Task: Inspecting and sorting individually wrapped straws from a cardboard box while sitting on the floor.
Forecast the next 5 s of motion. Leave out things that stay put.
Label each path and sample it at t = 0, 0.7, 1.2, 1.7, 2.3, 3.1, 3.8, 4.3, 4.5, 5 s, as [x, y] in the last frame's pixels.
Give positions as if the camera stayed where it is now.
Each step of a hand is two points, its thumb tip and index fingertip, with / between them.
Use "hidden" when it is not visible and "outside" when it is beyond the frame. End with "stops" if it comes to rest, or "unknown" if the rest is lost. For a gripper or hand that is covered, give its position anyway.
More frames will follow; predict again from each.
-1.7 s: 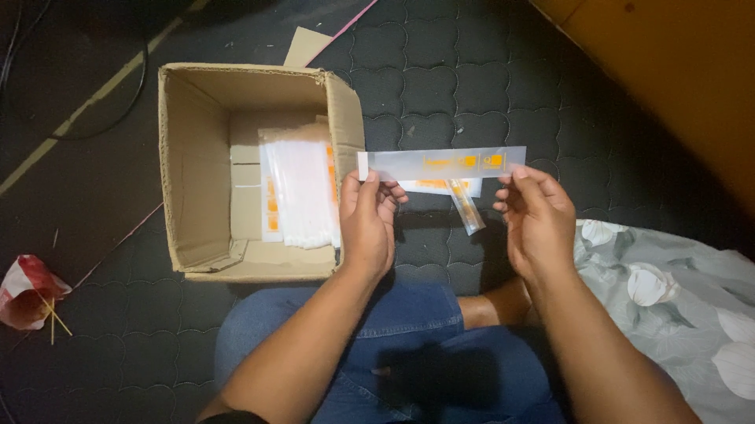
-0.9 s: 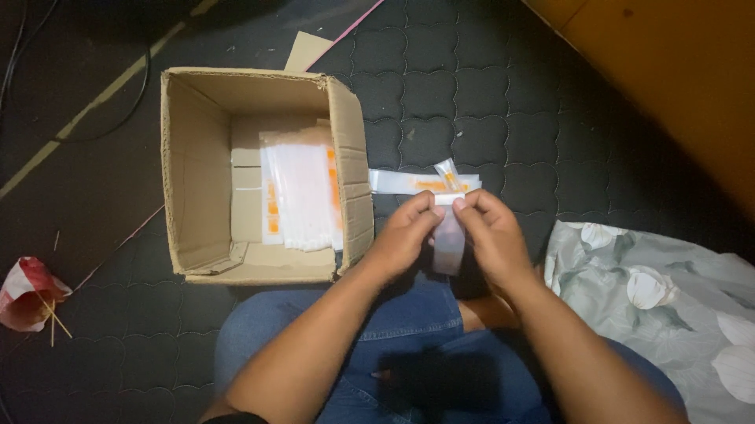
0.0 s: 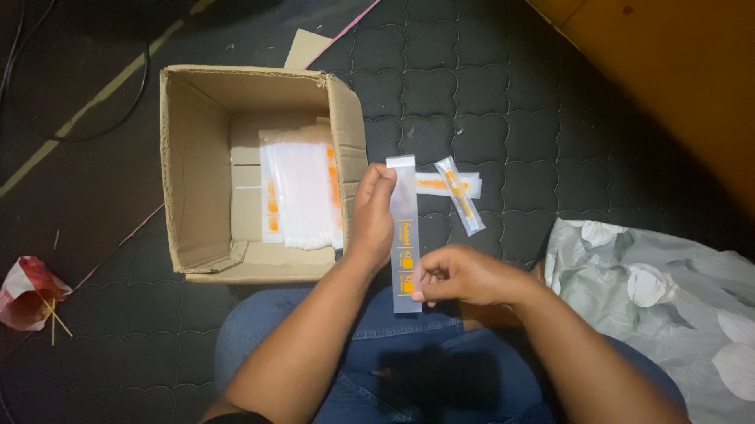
flat translucent sleeve with orange print: [405, 234] [411, 231] [482, 191] [486, 180] [458, 161] [444, 228] [407, 245] [406, 250] [406, 250] [441, 204]
left hand: [390, 170]/[394, 187] [396, 167]/[404, 183] [433, 190]/[449, 208] [415, 184]/[421, 201] [380, 165]/[392, 180] [440, 198]/[437, 216] [386, 165]/[399, 184] [387, 166]/[394, 187] [387, 166]/[397, 187] [403, 168]/[431, 198]
right hand: [421, 295]/[415, 293] [413, 291]/[410, 287] [455, 196]/[458, 217] [482, 188]/[476, 191] [534, 169]/[524, 171] [463, 198]/[452, 220] [409, 271]/[408, 275] [413, 308]/[413, 304] [413, 308]/[412, 305] [445, 213]/[441, 218]

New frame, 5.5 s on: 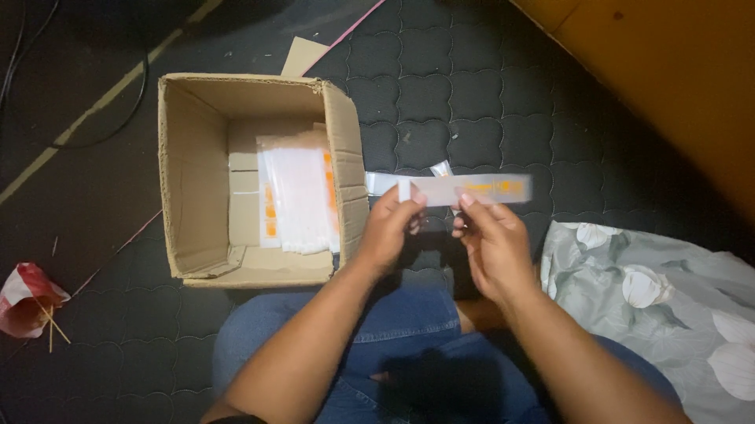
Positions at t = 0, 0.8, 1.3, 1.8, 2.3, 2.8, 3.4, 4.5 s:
flat translucent sleeve with orange print: [465, 190] [453, 167] [457, 166] [492, 184] [485, 184] [476, 184] [449, 171] [452, 230]
left hand: [421, 197]/[420, 207] [382, 175]/[397, 190] [389, 173]/[399, 168] [423, 205]/[443, 197] [430, 204]/[419, 193] [412, 197]/[414, 209] [377, 178]/[388, 191] [440, 210]/[439, 224]
right hand: [468, 195]/[467, 201] [535, 175]/[527, 174] [537, 176]/[525, 176] [453, 206]/[448, 214] [452, 203]/[453, 205] [480, 191]/[481, 195] [525, 176]/[518, 175] [455, 204]/[447, 218]

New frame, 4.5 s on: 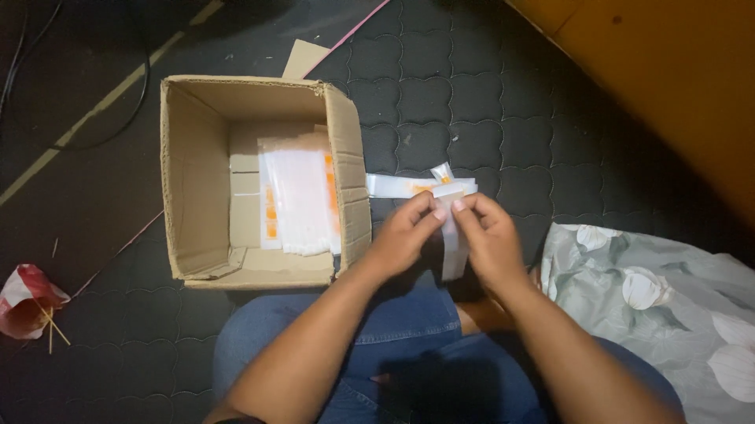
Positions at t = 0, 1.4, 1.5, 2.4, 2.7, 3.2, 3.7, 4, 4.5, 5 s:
flat translucent sleeve with orange print: [453, 231] [409, 221] [421, 210] [469, 170] [460, 167] [452, 185] [440, 231] [421, 238] [403, 255] [439, 206]
left hand: [442, 211]/[440, 225] [385, 172]/[395, 187] [392, 174]/[405, 186] [385, 182]/[392, 199] [377, 174]/[388, 187] [381, 176]/[395, 189] [436, 213]/[436, 228] [408, 190]/[415, 197] [385, 176]/[393, 189] [392, 172]/[419, 197]
right hand: [457, 205]/[449, 219] [416, 295]/[415, 298] [411, 274]/[409, 275] [526, 177]/[515, 173] [532, 175]/[522, 176] [518, 185]/[540, 164] [454, 207]/[451, 212] [430, 236]/[428, 239] [417, 310]/[415, 306] [435, 223]/[430, 218]

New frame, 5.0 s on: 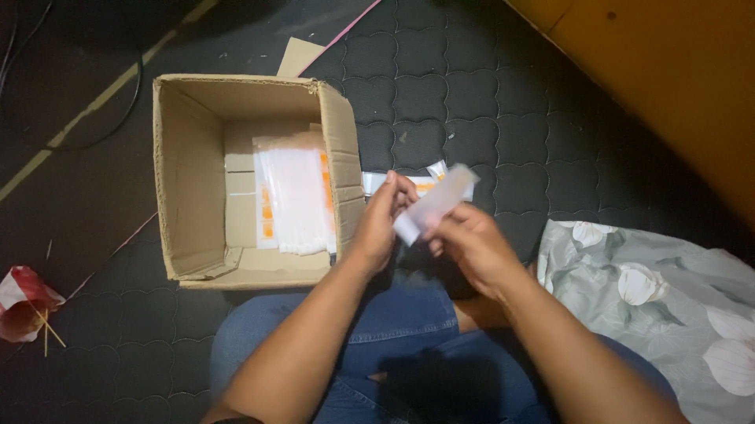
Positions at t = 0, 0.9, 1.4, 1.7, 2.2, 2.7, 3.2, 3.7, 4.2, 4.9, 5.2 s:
flat translucent sleeve with orange print: [435, 204] [453, 170] [451, 166] [455, 166] [453, 164] [478, 203] [463, 185] [436, 169] [435, 167] [444, 225] [434, 212]
left hand: [388, 170]/[415, 194] [380, 181]/[385, 197] [376, 173]/[393, 172] [378, 170]/[394, 169] [380, 171]/[398, 173] [403, 202]/[416, 179] [402, 195]/[404, 199] [372, 176]/[379, 182] [371, 171]/[383, 178] [441, 210]/[442, 220] [428, 199]/[432, 208]
right hand: [431, 220]/[426, 216] [531, 173]/[523, 165] [531, 173]/[523, 164] [533, 173]/[525, 162] [519, 174]/[511, 171] [445, 208]/[445, 209] [462, 191]/[467, 191] [514, 176]/[513, 174] [511, 177]/[510, 173] [457, 203]/[449, 213] [445, 208]/[442, 213]

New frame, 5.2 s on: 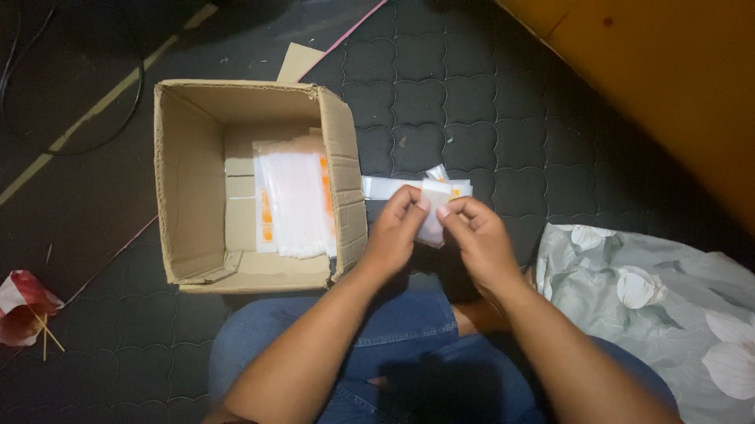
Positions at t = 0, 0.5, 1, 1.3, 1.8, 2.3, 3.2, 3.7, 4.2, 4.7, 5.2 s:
flat translucent sleeve with orange print: [433, 214] [401, 234] [399, 234] [407, 229] [480, 191] [472, 181] [450, 167] [430, 211] [422, 240] [398, 256] [399, 258]
left hand: [428, 201]/[431, 210] [391, 179]/[395, 191] [385, 179]/[391, 192] [394, 181]/[400, 190] [442, 208]/[442, 222] [393, 188]/[400, 204] [370, 175]/[384, 184] [421, 202]/[425, 219] [412, 200]/[417, 212] [374, 178]/[383, 195] [375, 180]/[383, 197]
right hand: [444, 211]/[441, 215] [414, 272]/[408, 269] [414, 302]/[405, 298] [409, 294]/[404, 290] [445, 204]/[448, 215] [485, 189]/[480, 188] [516, 174]/[510, 178] [450, 208]/[444, 202] [431, 226]/[430, 240] [410, 303]/[410, 302] [409, 304]/[408, 305]

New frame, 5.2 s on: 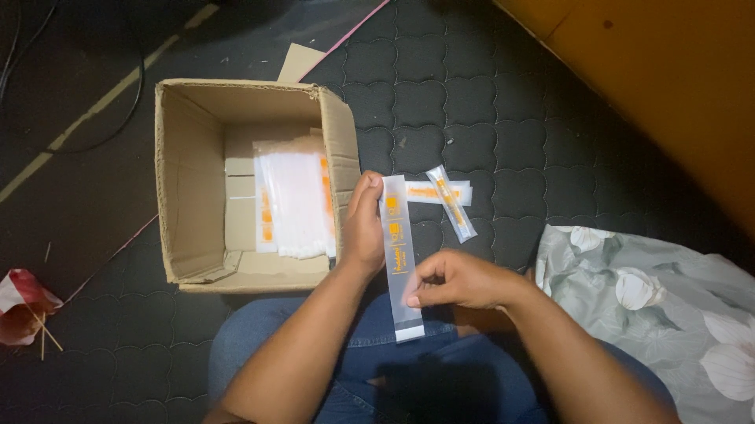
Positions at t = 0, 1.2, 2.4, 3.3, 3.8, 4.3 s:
flat translucent sleeve with orange print: [400, 258] [468, 191] [421, 192] [414, 196] stops
small filled packet with orange print: [452, 204] [452, 204] [452, 204] [453, 214] [478, 188] [417, 211]
left hand: [375, 180]/[384, 197] [418, 199]/[416, 213] [435, 240]/[418, 205] [428, 239]/[410, 201] [427, 241]/[410, 202] [391, 205]/[392, 191]
right hand: [409, 305]/[409, 305] [459, 198]/[455, 201] [470, 202]/[473, 195] [455, 224]/[474, 195] [488, 209]/[498, 179] [419, 200]/[421, 177]

